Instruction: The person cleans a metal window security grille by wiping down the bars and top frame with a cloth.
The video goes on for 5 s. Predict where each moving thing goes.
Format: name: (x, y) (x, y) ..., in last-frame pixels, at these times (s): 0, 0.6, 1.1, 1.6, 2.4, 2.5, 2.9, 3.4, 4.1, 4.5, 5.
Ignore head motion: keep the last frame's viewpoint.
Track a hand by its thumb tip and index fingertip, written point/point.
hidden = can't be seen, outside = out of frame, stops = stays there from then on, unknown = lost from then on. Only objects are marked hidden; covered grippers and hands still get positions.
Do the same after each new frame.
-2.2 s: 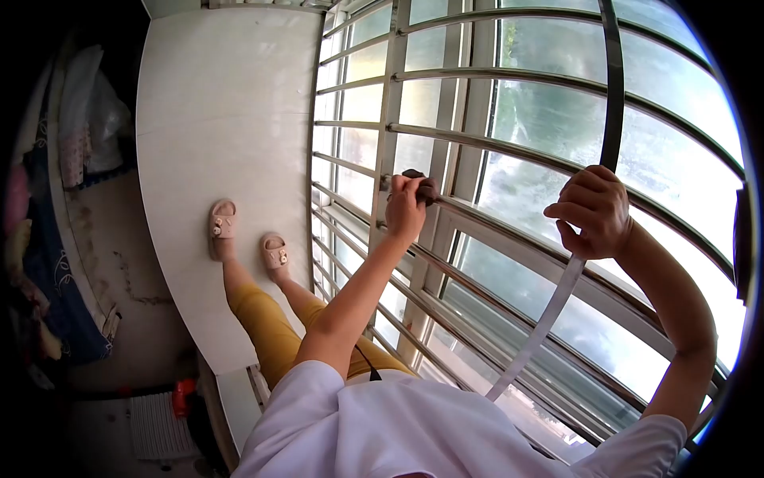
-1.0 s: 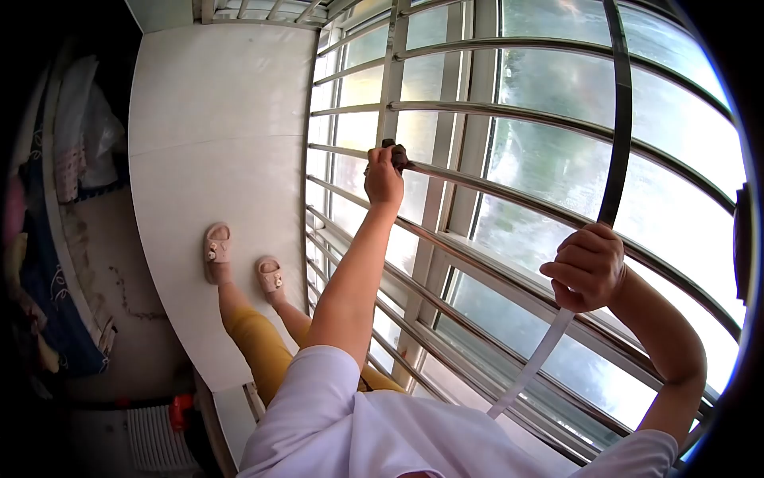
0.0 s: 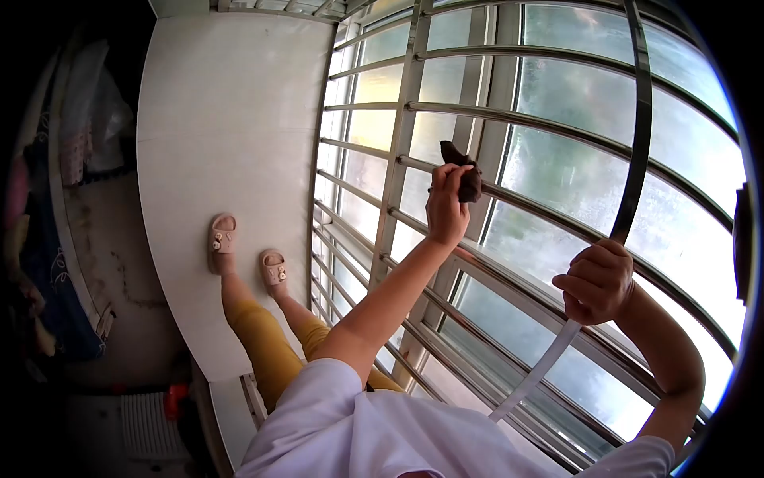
dark brown cloth: (463, 173) (396, 201) (401, 136) (405, 118) (379, 247) (378, 259) (379, 257) (384, 238) (427, 231) (401, 215) (512, 200)
left hand: (461, 189)/(467, 167) (384, 205)/(385, 189) (390, 141)/(388, 125) (394, 123)/(393, 109) (375, 252)/(376, 238) (372, 261)/(374, 246) (370, 263)/(374, 249) (373, 246)/(374, 230) (425, 245)/(433, 224) (397, 224)/(401, 205) (504, 202)/(517, 174)
right hand: (574, 285)/(566, 280) (574, 286)/(566, 279) (573, 285)/(566, 278) (572, 285)/(567, 278) (569, 286)/(565, 276) (570, 285)/(565, 276) (573, 285)/(565, 277) (573, 285)/(566, 279) (571, 283)/(564, 278) (572, 285)/(567, 280) (574, 292)/(587, 293)

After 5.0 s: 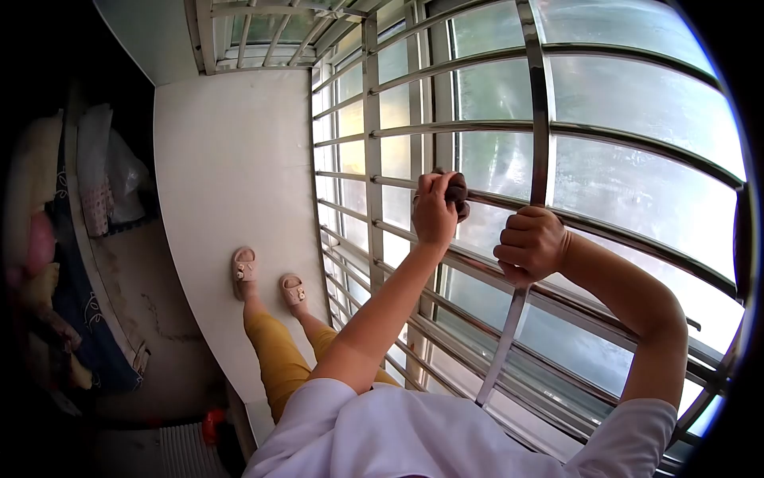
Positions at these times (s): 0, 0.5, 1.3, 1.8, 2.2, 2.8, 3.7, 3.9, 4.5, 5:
dark brown cloth: (454, 194) (346, 198) (345, 128) (295, 138) (314, 115) (373, 85) (361, 124) (368, 102) (365, 107) (366, 186)
left hand: (449, 197)/(452, 172) (321, 204)/(338, 172) (343, 115)/(345, 109) (293, 126)/(296, 124) (313, 99)/(316, 104) (372, 90)/(372, 80) (348, 123)/(345, 123) (364, 101)/(360, 87) (363, 113)/(361, 97) (365, 192)/(363, 174)
right hand: (506, 256)/(518, 254) (509, 256)/(517, 256) (489, 242)/(485, 234) (504, 74)/(513, 73) (505, 74)/(513, 72) (505, 71)/(499, 61) (507, 69)/(500, 63) (506, 66)/(498, 60) (505, 66)/(496, 62) (510, 70)/(498, 63)

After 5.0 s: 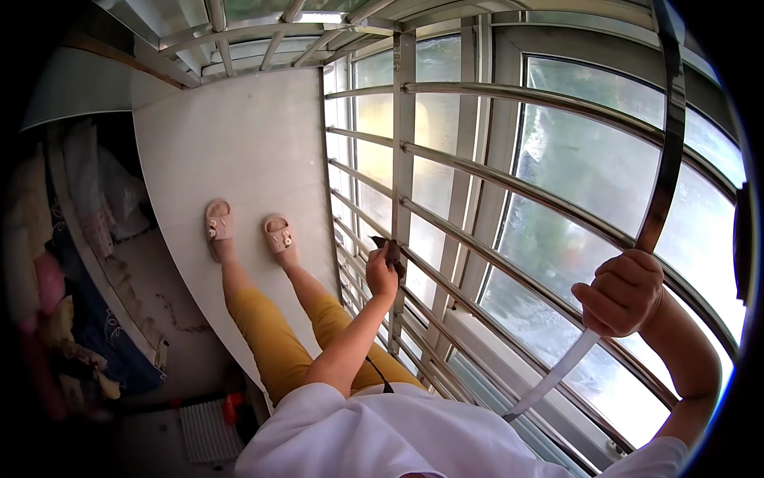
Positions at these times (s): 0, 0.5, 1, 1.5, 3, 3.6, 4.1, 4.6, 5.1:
dark brown cloth: (390, 253) (410, 198) (408, 203) (461, 78) (403, 47) (376, 86) (333, 76) (269, 22) (180, 30)
left hand: (388, 260)/(387, 239) (409, 214)/(416, 193) (411, 217)/(415, 196) (461, 95)/(461, 66) (393, 56)/(404, 32) (366, 81)/(369, 67) (324, 80)/(331, 69) (269, 39)/(279, 19) (201, 39)/(202, 17)

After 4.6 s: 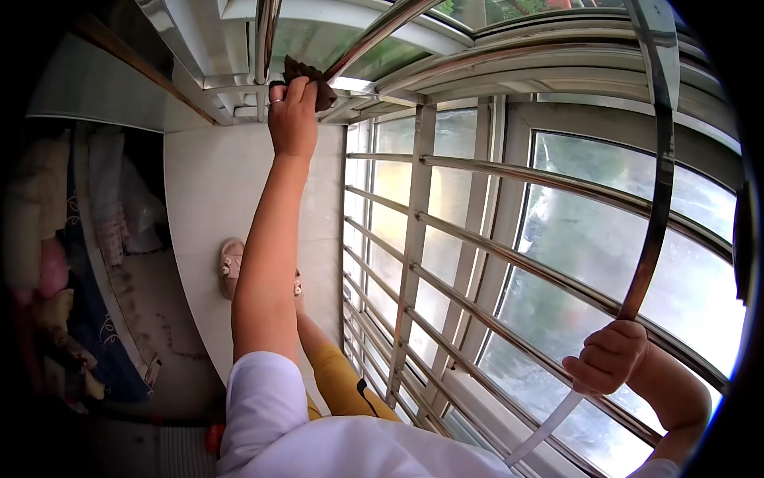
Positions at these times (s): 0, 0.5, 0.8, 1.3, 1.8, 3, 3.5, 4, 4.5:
dark brown cloth: (308, 84) (225, 74) (281, 132) (267, 82) (340, 85) (386, 97) (377, 90) (382, 92) (437, 120)
left hand: (306, 101)/(317, 83) (244, 88)/(247, 66) (262, 121)/(261, 117) (275, 73)/(264, 65) (340, 74)/(323, 82) (389, 94)/(371, 104) (382, 95)/(367, 96) (383, 95)/(378, 91) (443, 124)/(444, 124)

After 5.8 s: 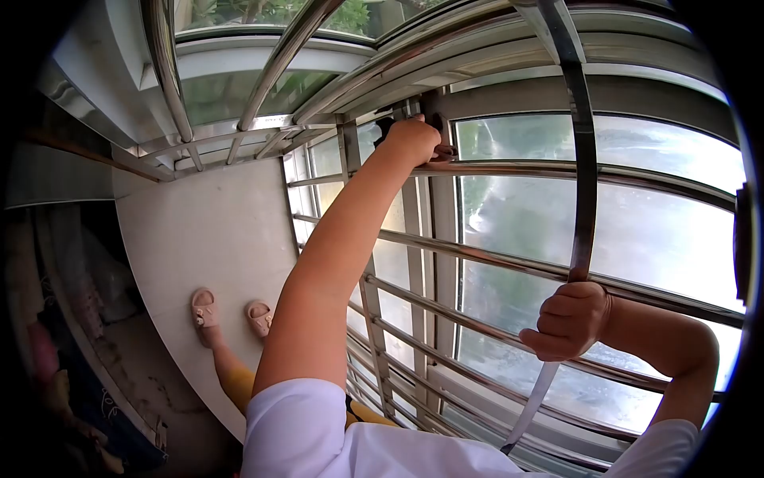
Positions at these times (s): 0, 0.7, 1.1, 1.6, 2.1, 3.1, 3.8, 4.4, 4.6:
dark brown cloth: (412, 135) (311, 310) (311, 339) (287, 367) (353, 405) (671, 103) outside (703, 152) (608, 97)
left hand: (433, 158)/(425, 147) (303, 293)/(306, 294) (310, 336)/(316, 331) (291, 366)/(295, 350) (355, 416)/(354, 389) unknown
right hand: (538, 330)/(536, 327) (539, 345)/(553, 339) (531, 338)/(543, 335) (470, 360)/(461, 348) (390, 423)/(362, 378) (699, 117)/(658, 76) unknown

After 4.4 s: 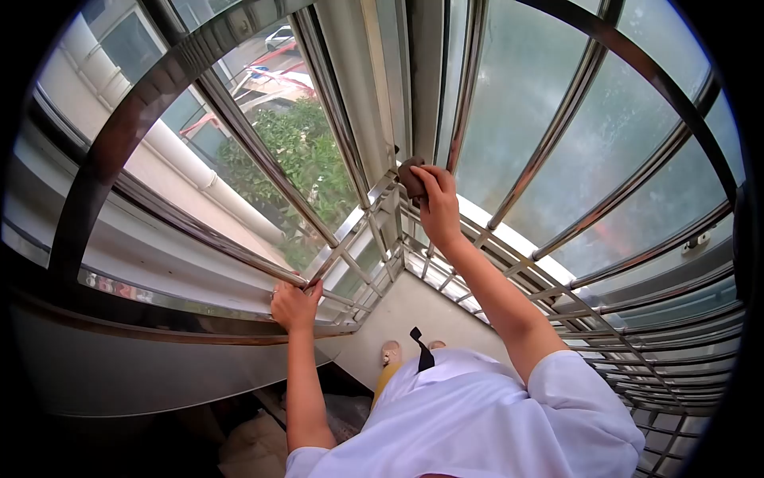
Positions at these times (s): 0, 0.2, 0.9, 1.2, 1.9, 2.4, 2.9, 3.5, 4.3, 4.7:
dark brown cloth: (413, 178) (409, 174) (414, 175) (395, 127) (401, 158) (419, 249) (455, 200) (523, 250) (508, 301) (547, 262)
left hand: (318, 283)/(296, 277) (317, 282)/(295, 280) (315, 284)/(294, 284) (315, 283)/(295, 284) (316, 284)/(294, 284) (314, 294)/(290, 279) (388, 231)/(383, 205) (381, 205)/(381, 184) stops
right hand: (426, 195)/(418, 169) (408, 186)/(408, 159) (420, 177)/(421, 153) (379, 131)/(421, 116) (393, 162)/(418, 143) (425, 248)/(429, 232) (450, 212)/(459, 185) (515, 257)/(535, 237) (512, 306)/(521, 288) (543, 263)/(564, 238)

